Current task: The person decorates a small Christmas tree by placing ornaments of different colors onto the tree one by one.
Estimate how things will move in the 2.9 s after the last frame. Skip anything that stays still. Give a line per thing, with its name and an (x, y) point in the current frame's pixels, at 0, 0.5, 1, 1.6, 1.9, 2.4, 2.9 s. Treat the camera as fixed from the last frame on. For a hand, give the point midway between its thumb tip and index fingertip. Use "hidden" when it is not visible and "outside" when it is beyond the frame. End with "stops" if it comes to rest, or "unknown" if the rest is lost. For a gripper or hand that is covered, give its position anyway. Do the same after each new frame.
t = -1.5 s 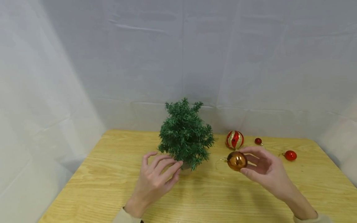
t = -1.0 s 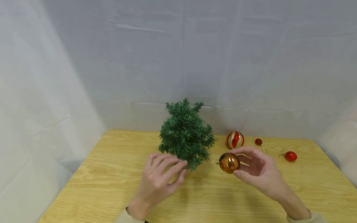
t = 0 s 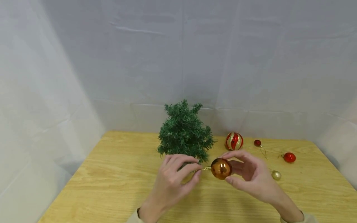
shiny copper ball ornament: (221, 168) (225, 172) (226, 178) (224, 171) (197, 178) (210, 176) (201, 157)
left hand: (196, 167) (194, 168) (197, 169) (197, 169) (197, 168) (194, 161) (187, 142)
right hand: (220, 165) (219, 172) (204, 175) (207, 169) (210, 166) (207, 160) (198, 142)

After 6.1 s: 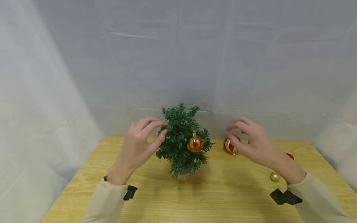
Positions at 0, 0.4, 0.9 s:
right hand: (222, 134) (242, 139) (261, 153)

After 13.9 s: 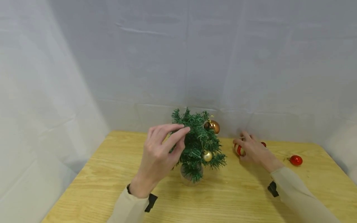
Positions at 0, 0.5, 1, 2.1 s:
large red and gold striped ornament: (242, 147) (247, 144) (260, 142) (267, 143)
left hand: (181, 132) (171, 133) (171, 129) (172, 129)
right hand: (229, 148) (235, 145) (248, 140) (260, 141)

